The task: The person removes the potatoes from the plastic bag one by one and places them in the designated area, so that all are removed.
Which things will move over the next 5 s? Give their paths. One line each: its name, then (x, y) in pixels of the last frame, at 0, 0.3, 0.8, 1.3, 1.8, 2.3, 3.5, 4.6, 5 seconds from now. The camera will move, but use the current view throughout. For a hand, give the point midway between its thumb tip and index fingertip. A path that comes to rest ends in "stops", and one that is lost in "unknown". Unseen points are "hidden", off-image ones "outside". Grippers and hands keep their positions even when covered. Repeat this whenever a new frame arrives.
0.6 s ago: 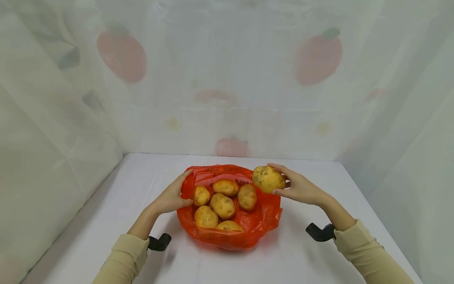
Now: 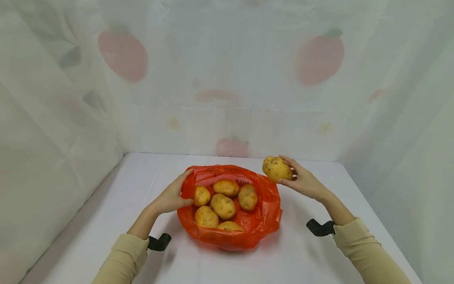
yellow potato with dark spots: (277, 169) (281, 168) (282, 172) (281, 178) stops
right hand: (274, 170) (278, 169) (279, 172) (277, 178) (275, 179) (277, 179) (280, 178) (286, 176) (282, 174)

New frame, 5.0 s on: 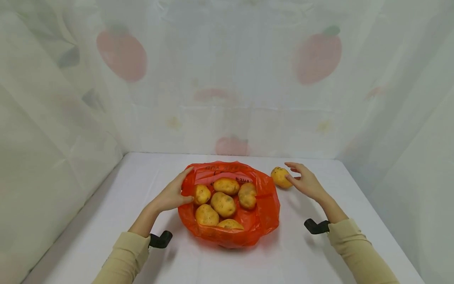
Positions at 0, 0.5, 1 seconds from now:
right hand: (281, 171) (274, 170) (262, 175)

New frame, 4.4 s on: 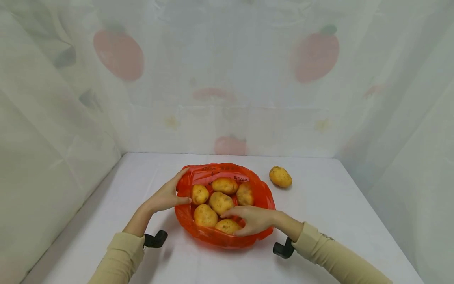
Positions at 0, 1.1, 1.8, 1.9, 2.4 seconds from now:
oval yellow potato: (228, 227) (229, 228) (232, 221) (234, 217) (241, 207)
right hand: (223, 228) (221, 229) (225, 220) (226, 216) (233, 206)

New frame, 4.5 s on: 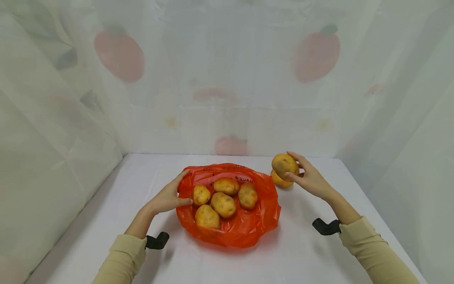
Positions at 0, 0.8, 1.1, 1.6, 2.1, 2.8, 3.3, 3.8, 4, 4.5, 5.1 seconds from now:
oval yellow potato: (285, 166) (296, 166) (298, 168) (300, 171) (302, 172) (302, 175) stops
right hand: (282, 164) (292, 163) (294, 165) (297, 167) (300, 169) (299, 173) stops

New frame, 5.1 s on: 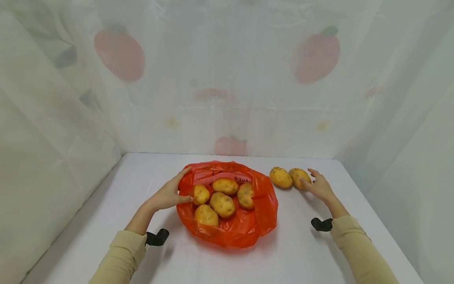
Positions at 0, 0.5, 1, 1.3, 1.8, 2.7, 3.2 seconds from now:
right hand: (301, 174) (300, 171) (289, 172) (282, 172) (268, 175) (238, 197) (243, 190)

